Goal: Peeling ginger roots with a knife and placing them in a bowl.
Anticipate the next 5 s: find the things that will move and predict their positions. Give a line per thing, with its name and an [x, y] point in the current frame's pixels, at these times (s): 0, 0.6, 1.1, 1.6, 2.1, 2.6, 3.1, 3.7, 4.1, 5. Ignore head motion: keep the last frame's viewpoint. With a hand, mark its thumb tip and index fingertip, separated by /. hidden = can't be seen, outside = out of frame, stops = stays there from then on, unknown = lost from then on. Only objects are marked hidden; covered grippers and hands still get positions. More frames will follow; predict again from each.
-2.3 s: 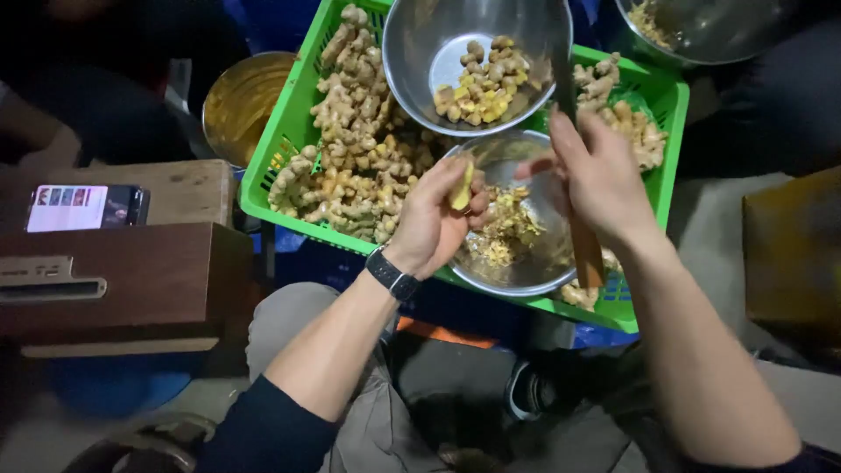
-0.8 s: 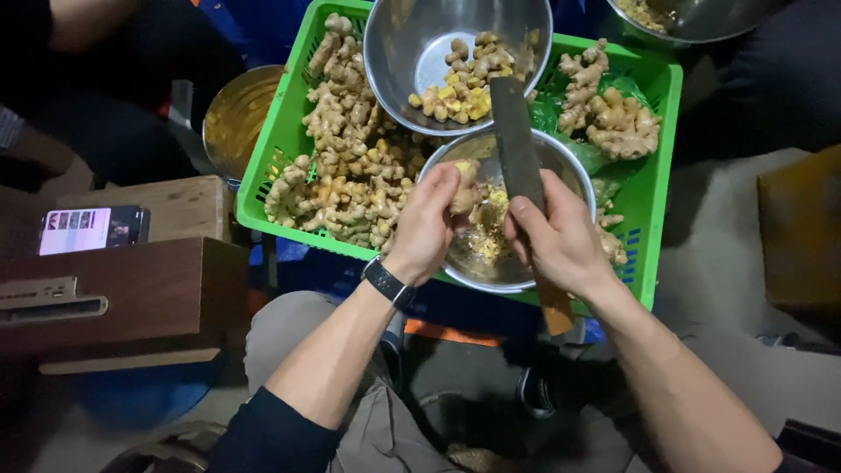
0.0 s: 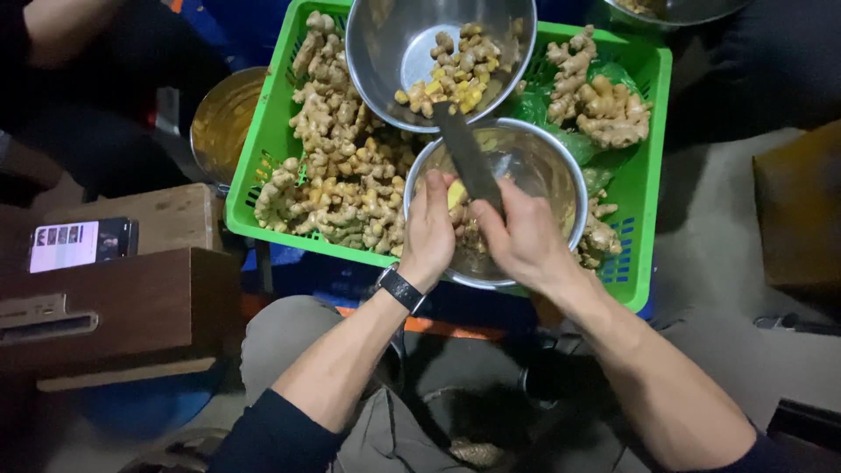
large knife with wooden handle: [488, 197] [495, 196] [499, 204] [511, 194] [495, 196] [518, 199] [511, 193] [515, 207] [507, 216] [514, 213]
partly peeled ginger piece: [455, 198] [464, 193] [474, 206] [479, 204] [466, 196] [476, 192] [474, 198] [471, 199] [473, 206] [478, 208]
left hand: [432, 168]/[455, 176] [450, 154]/[474, 160] [467, 161]/[471, 159] [460, 174]/[489, 188] [460, 172]/[465, 168] [453, 165]/[471, 188] [458, 174]/[479, 200] [453, 177]/[463, 204] [458, 182]/[464, 200] [467, 190]/[469, 193]
right hand: [476, 208]/[477, 200] [483, 208]/[478, 191] [483, 209]/[481, 193] [499, 203]/[499, 196] [485, 199]/[480, 211] [501, 203]/[499, 227] [493, 203]/[494, 202] [491, 218]/[493, 234] [488, 225]/[491, 232] [497, 224]/[496, 228]

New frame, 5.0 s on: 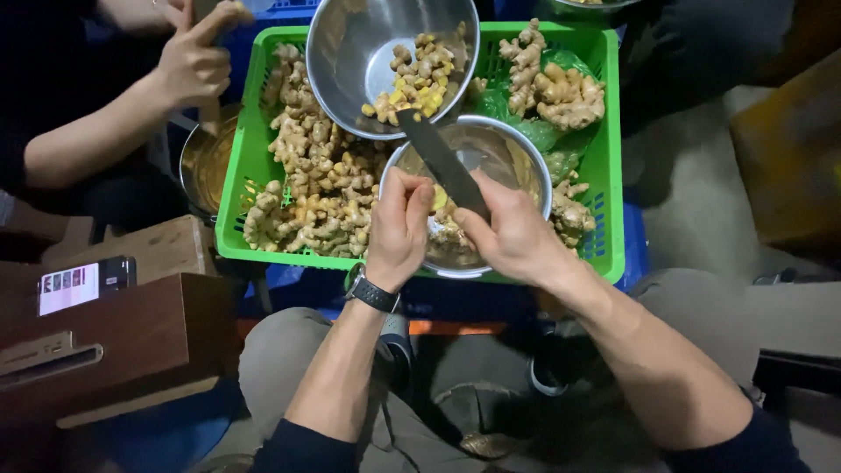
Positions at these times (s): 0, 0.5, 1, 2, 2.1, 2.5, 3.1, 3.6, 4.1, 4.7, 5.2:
left hand: [424, 185]/[430, 188] [413, 182]/[431, 196] [415, 185]/[437, 202] [457, 222]/[449, 192] [457, 224]/[450, 188] [443, 219]/[413, 180] [434, 205]/[419, 174] [432, 200]/[417, 171] [436, 203]/[423, 176] [435, 198]/[417, 172] [437, 202]/[428, 176]
right hand: [455, 212]/[455, 215] [454, 210]/[458, 211] [452, 205]/[452, 205] [464, 204]/[465, 205] [467, 197]/[468, 214] [455, 208]/[455, 225] [459, 198]/[453, 215] [452, 210]/[457, 234] [458, 206]/[463, 229] [451, 204]/[456, 230] [458, 207]/[463, 228]

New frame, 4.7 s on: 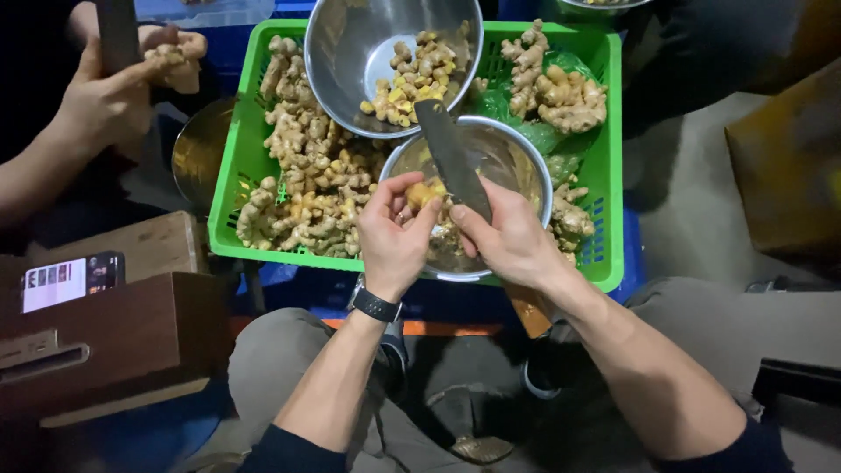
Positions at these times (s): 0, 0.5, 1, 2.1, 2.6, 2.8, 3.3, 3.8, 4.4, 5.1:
large knife with wooden handle: [472, 204] [475, 204] [467, 201] [474, 203] [474, 204] [481, 198] [474, 202] [502, 195] [475, 185] [476, 187]
left hand: [434, 201]/[417, 173] [437, 205]/[428, 179] [436, 203]/[425, 178] [431, 210]/[430, 184] [434, 207]/[422, 182] [431, 201]/[417, 177] [438, 195]/[421, 167] [431, 199]/[413, 173] [439, 190]/[428, 158] [440, 188]/[441, 149]
right hand: [452, 208]/[456, 235] [458, 211]/[463, 232] [458, 206]/[464, 222] [463, 207]/[467, 225] [459, 209]/[464, 231] [463, 201]/[465, 230] [453, 201]/[452, 222] [491, 190]/[499, 146] [464, 178]/[458, 196] [458, 193]/[467, 177]

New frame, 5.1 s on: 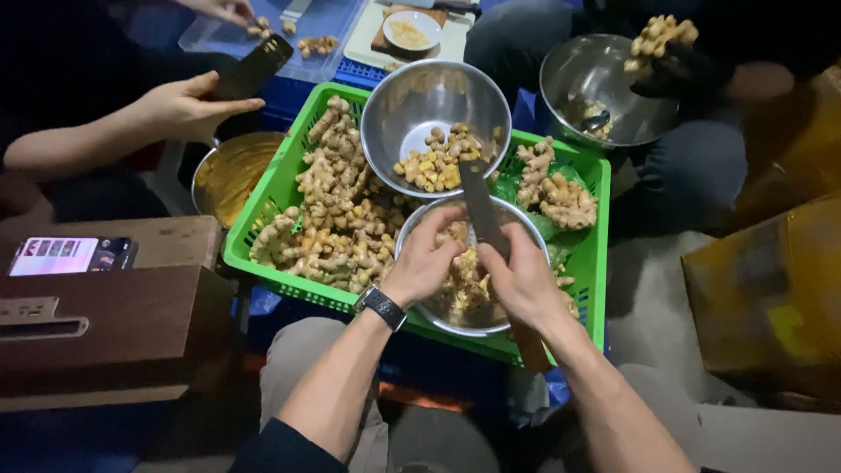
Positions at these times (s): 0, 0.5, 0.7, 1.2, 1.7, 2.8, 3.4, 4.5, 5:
left hand: [464, 243]/[469, 213] [468, 239]/[472, 233] [461, 222]/[460, 248] [448, 203]/[459, 236] [463, 210]/[458, 244] [472, 219]/[462, 240] [459, 214]/[450, 237] [476, 232]/[476, 224] [479, 225]/[479, 234]
right hand: [479, 251]/[487, 240] [476, 250]/[484, 255] [476, 250]/[484, 253] [478, 249]/[487, 253] [476, 258]/[480, 259] [471, 259]/[489, 262] [470, 260]/[490, 262] [476, 259]/[476, 246] [483, 259]/[487, 235]

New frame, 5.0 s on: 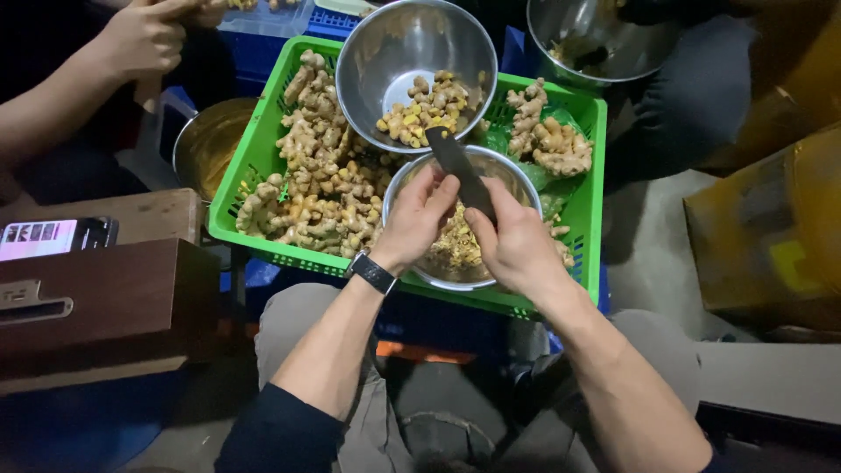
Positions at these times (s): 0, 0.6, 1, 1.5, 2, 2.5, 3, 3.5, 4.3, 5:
large knife with wooden handle: [480, 205] [485, 202] [480, 205] [482, 207] [498, 205] [486, 206] [509, 213] [490, 205] [511, 215] [508, 225]
partly peeled ginger piece: [444, 193] [454, 198] [443, 201] [442, 201] [460, 205] [448, 209] [459, 198] [459, 207] [461, 211] [446, 200]
left hand: [461, 178]/[464, 188] [452, 175]/[457, 181] [470, 193]/[463, 205] [468, 191]/[458, 205] [444, 184]/[464, 198] [474, 196]/[469, 205] [452, 189]/[458, 192] [450, 178]/[465, 196] [451, 191]/[449, 207] [470, 210]/[451, 181]
right hand: [468, 214]/[471, 189] [472, 210]/[472, 182] [474, 222]/[476, 200] [474, 220]/[476, 201] [491, 210]/[488, 216] [477, 219]/[480, 206] [499, 210]/[500, 221] [478, 213]/[478, 203] [493, 209]/[492, 207] [487, 227]/[488, 184]

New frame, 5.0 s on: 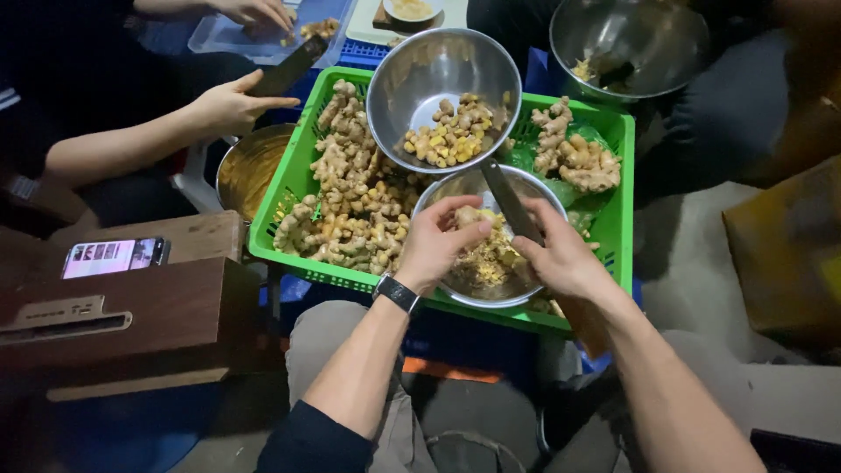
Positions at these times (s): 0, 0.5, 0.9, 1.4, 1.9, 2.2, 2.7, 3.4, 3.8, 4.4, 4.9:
large knife with wooden handle: [534, 242] [543, 230] [546, 205] [536, 228] [494, 232] [482, 231] [473, 242] [481, 236] [486, 239] [496, 233] [478, 238]
partly peeled ginger piece: [472, 218] [454, 212] [440, 196] [446, 209] [459, 226] [463, 235] [461, 233] [459, 231] [465, 238] [472, 234] hidden
left hand: [496, 228]/[476, 200] [470, 222]/[447, 192] [461, 203]/[438, 189] [432, 191]/[437, 179] [436, 189]/[461, 200] [460, 197]/[478, 231] [425, 188]/[472, 213] [417, 190]/[476, 209] [444, 188]/[483, 216] [468, 191]/[476, 205] [431, 189]/[485, 210]
right hand: [513, 244]/[513, 202] [524, 260]/[521, 201] [519, 214]/[530, 220] [518, 243]/[524, 230] [486, 244]/[481, 224] [473, 244]/[481, 232] [458, 250]/[465, 240] [468, 251]/[480, 247] [474, 255]/[486, 248] [484, 241]/[488, 235] [463, 248]/[474, 233]

